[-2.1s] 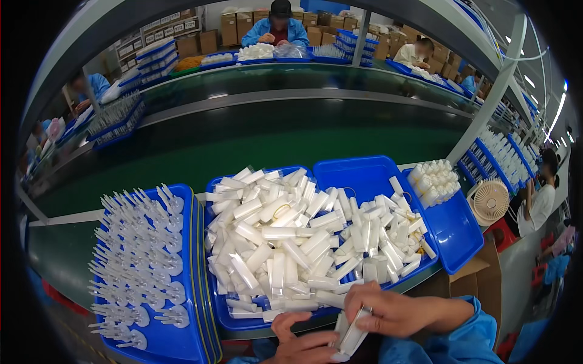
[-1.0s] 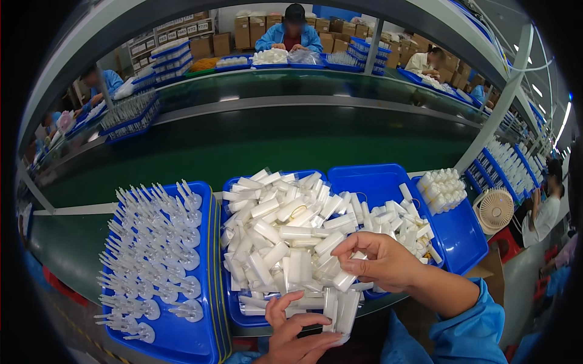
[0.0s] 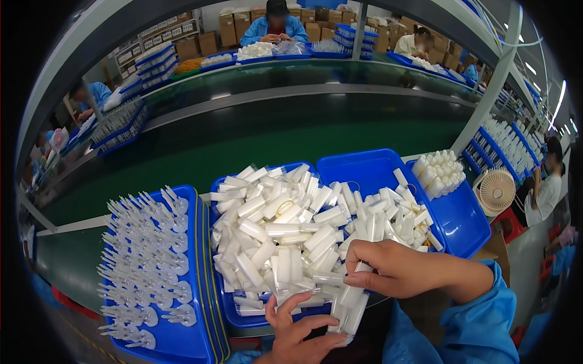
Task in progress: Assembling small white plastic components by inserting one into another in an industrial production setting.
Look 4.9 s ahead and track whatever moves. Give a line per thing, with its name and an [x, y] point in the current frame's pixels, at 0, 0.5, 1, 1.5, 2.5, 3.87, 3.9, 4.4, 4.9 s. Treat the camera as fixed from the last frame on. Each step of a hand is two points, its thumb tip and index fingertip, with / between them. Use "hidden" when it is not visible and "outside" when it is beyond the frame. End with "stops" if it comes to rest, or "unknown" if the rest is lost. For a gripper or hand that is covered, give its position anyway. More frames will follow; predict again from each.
white pronged holder with sleeves: [346, 320] [357, 336] [353, 324] [350, 326] [336, 322] [304, 326] [305, 326] [299, 342] [335, 329]
white plastic sleeve: [355, 287] [369, 307] [365, 302] [356, 317] hidden hidden hidden hidden hidden
yellow rubber band: [285, 208] [285, 208] [285, 208] [285, 208] [285, 208] [285, 208] [280, 199] [344, 334] [337, 356]
left hand: [343, 343]/[340, 340] [352, 356]/[352, 354] [348, 346]/[352, 345] [354, 346]/[321, 331] [325, 324]/[351, 300] [332, 336]/[324, 325] [331, 333]/[324, 324] outside/[321, 349] [349, 327]/[298, 278]
right hand: [350, 283]/[356, 272] [357, 308]/[363, 296] [357, 303]/[364, 289] [347, 318]/[353, 309] [342, 352]/[305, 286] [289, 206]/[293, 201] [292, 206]/[296, 200] [353, 328]/[356, 322] outside

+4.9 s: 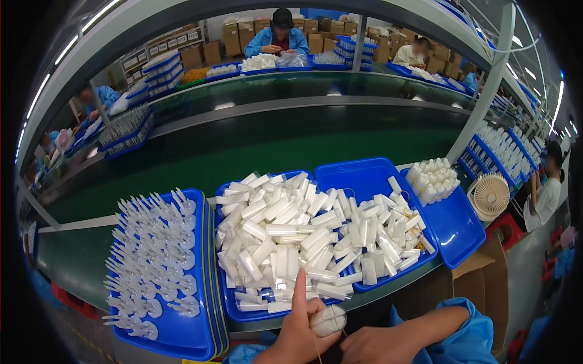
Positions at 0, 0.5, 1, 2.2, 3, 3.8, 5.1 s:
white pronged holder with sleeves: [328, 321] [331, 335] [468, 187] hidden hidden hidden hidden
white pronged holder with sleeves: hidden hidden hidden [214, 328] [341, 317] [336, 322] [315, 298]
white plastic sleeve: hidden hidden hidden [363, 192] [367, 278] [362, 300] [320, 291]
left hand: [342, 321]/[294, 271] [335, 332]/[317, 310] [188, 339]/[181, 324] [235, 359]/[219, 356] [338, 330]/[336, 326] [335, 337]/[333, 334] [311, 317]/[309, 313]
right hand: outside [344, 349]/[320, 322] [471, 188]/[478, 177] [366, 200]/[361, 189] [370, 259]/[366, 262] [361, 294]/[361, 289] [326, 247]/[316, 242]

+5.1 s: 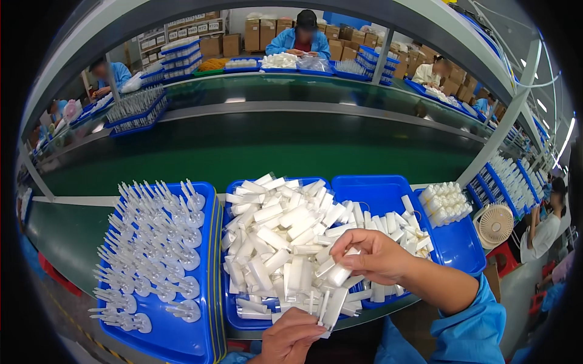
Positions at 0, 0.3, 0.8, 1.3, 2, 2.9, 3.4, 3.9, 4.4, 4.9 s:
white pronged holder with sleeves: [329, 314] [337, 319] [339, 324] [342, 329] [309, 317] [339, 317] [340, 321] [318, 315] [315, 311] [337, 313]
white plastic sleeve: [341, 271] [351, 277] [358, 280] [361, 306] hidden hidden hidden hidden hidden hidden
white plastic sleeve: hidden hidden hidden hidden [291, 220] [348, 277] [352, 305] hidden hidden hidden
white plastic sleeve: hidden hidden hidden hidden hidden hidden hidden [302, 230] [314, 226] [354, 268]
right hand: [347, 263]/[335, 256] [356, 268]/[345, 264] [354, 273]/[349, 270] [360, 309]/[356, 304] [294, 227]/[288, 215] [352, 273]/[333, 260] [355, 307]/[349, 299] [313, 236]/[304, 226] [320, 237]/[309, 221] [354, 259]/[333, 243]

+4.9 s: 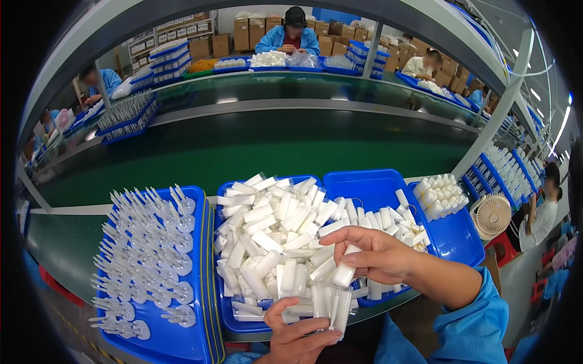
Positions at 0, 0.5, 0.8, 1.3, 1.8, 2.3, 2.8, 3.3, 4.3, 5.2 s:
white pronged holder with sleeves: [331, 314] [337, 314] [352, 326] [359, 324] [340, 339] [336, 345] [323, 334] [333, 356] [362, 350] [440, 213]
white plastic sleeve: [346, 268] [348, 282] [362, 297] [364, 326] hidden hidden hidden hidden hidden hidden
yellow rubber band: hidden hidden hidden hidden hidden [410, 207] [364, 301] [362, 328] hidden hidden
left hand: [335, 336]/[336, 333] [339, 336]/[340, 334] [346, 348]/[344, 345] [353, 351]/[330, 337] outside/[355, 349] [356, 363]/[347, 349] [350, 333]/[340, 328] [348, 359]/[346, 315] outside/[358, 356] [173, 324]/[170, 313]
right hand: [345, 259]/[323, 243] [346, 283]/[341, 270] [362, 299]/[359, 289] [362, 330]/[360, 325] [370, 314]/[362, 299] [414, 205]/[414, 201] [371, 311]/[366, 305] [428, 280]/[396, 299] [359, 361]/[351, 341] [434, 219]/[441, 208]

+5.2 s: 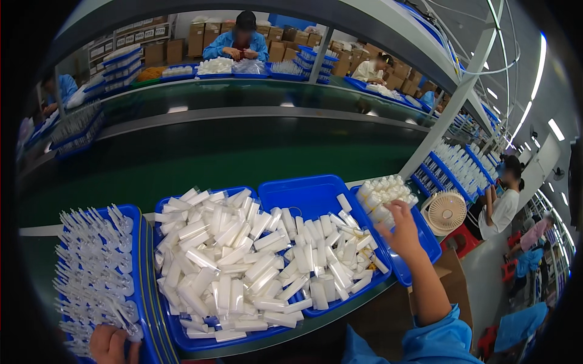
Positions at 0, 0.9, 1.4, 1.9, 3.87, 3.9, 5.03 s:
white pronged holder with sleeves: [129, 333] [287, 355] [289, 355] outside [284, 351] [283, 351] [257, 350]
white plastic sleeve: hidden [308, 310] [307, 313] [300, 347] [296, 350] [295, 350] hidden
left hand: [129, 344]/[124, 334] outside outside/[285, 363] outside outside outside outside/[253, 361]
right hand: [381, 222]/[387, 210] [309, 305]/[296, 276] [311, 303]/[290, 275] [306, 344]/[288, 319] [299, 306]/[299, 306] [300, 308]/[301, 307] [269, 263]/[255, 254]

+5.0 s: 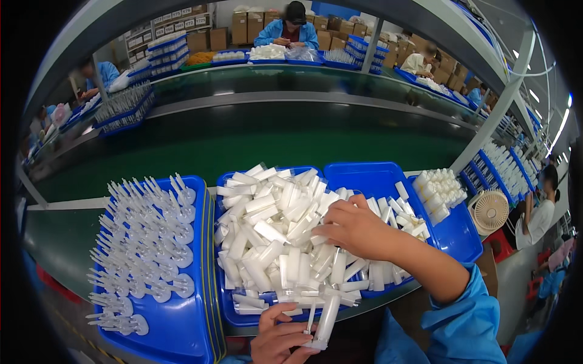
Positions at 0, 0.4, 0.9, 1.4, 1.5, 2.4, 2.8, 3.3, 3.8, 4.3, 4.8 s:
white pronged holder with sleeves: [319, 326] [332, 326] [342, 333] [342, 348] [333, 343] [326, 316] [337, 317] [347, 326] [355, 331] [357, 337] [339, 341]
white plastic sleeve: [321, 238] [334, 283] [355, 296] [349, 344] [341, 335] hidden hidden hidden hidden hidden hidden
white plastic sleeve: hidden hidden hidden hidden hidden [330, 247] [349, 272] [365, 294] [362, 325] hidden hidden
left hand: [320, 345]/[310, 338] [326, 347]/[323, 338] [332, 351]/[333, 346] outside/[333, 356] [336, 361]/[324, 346] [333, 340]/[328, 334] [340, 345]/[340, 337] [345, 349]/[346, 341] [352, 344]/[341, 327] [341, 344]/[358, 313] [364, 359]/[358, 350]
right hand: [332, 241]/[320, 231] [347, 284]/[340, 272] [364, 303]/[348, 302] [368, 352]/[347, 354] [356, 355]/[335, 349] [344, 248]/[330, 236] [349, 277]/[335, 233] [364, 295]/[347, 261] [361, 332]/[344, 304] [346, 353]/[339, 336] [410, 235]/[413, 214]

